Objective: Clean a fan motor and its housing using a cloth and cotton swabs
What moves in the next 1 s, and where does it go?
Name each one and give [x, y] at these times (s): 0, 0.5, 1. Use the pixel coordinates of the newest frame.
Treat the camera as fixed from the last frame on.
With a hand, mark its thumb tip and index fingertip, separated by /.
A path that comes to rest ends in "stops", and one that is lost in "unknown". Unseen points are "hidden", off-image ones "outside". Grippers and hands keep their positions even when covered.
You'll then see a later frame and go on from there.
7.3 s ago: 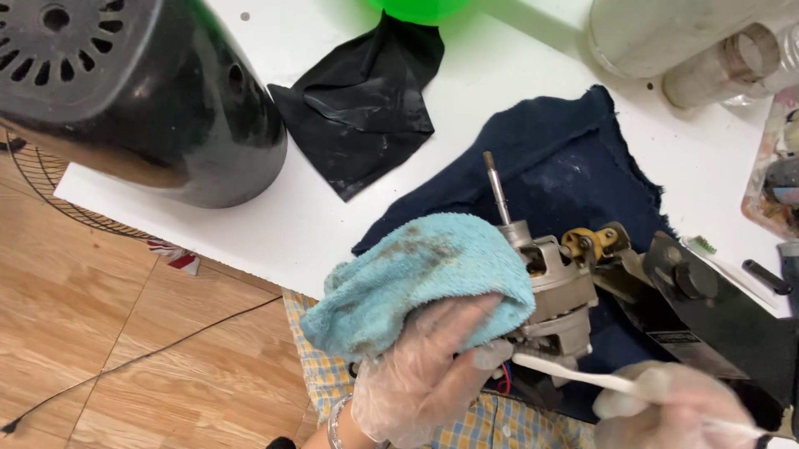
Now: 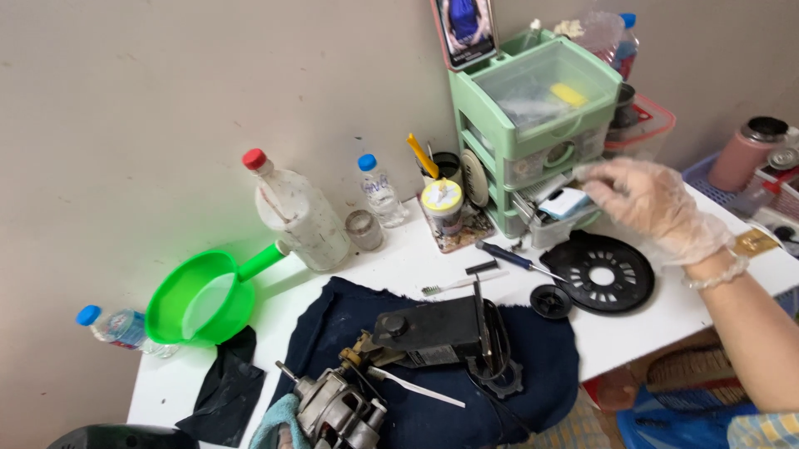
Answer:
small blue and white device: [564, 202] [563, 200] [580, 178]
right hand: [588, 189]/[581, 178] [544, 216]/[603, 224] [567, 178]/[587, 162]

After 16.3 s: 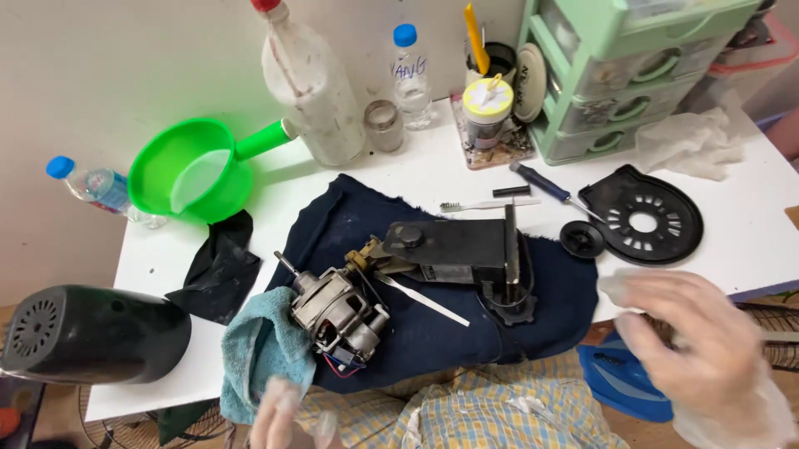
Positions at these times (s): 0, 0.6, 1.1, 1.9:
white toothbrush: [423, 301] [417, 303] [445, 336] [441, 348]
light blue cloth: [265, 355] [260, 336] stops
left hand: [328, 408]/[288, 392] [305, 372]/[254, 326] [310, 369]/[268, 311] [331, 354]/[279, 302]
right hand: [619, 300]/[614, 290] [441, 329]/[423, 293] [470, 351]/[457, 347] [469, 368]/[448, 360]

